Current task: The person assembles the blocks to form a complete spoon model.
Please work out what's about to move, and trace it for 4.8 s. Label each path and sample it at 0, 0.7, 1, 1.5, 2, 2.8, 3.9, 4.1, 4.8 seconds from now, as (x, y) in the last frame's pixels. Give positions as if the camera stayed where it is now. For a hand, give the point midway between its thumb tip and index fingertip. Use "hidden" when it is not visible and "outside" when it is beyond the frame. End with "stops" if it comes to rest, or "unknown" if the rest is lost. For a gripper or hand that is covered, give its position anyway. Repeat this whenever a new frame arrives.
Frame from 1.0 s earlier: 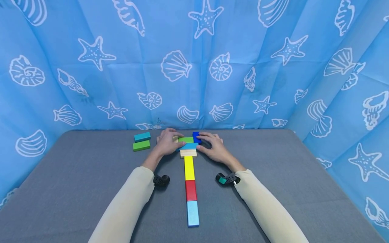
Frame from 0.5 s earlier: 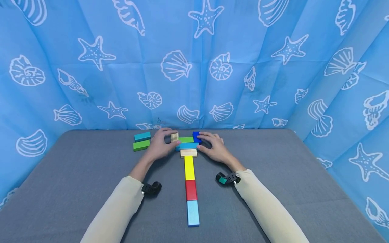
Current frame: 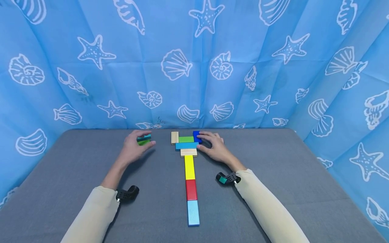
green wooden block: (142, 144) (142, 144) (142, 144) (144, 141) (167, 135) (185, 132) stops
left hand: (157, 137) (145, 144) (143, 145) (146, 142) (169, 136) (188, 131) (185, 131) (172, 128) (144, 133)

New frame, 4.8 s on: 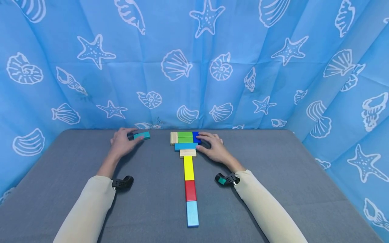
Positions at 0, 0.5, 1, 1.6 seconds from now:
teal wooden block: (142, 136) (145, 135) (178, 127) hidden
left hand: (143, 133) (147, 134) (179, 127) unknown

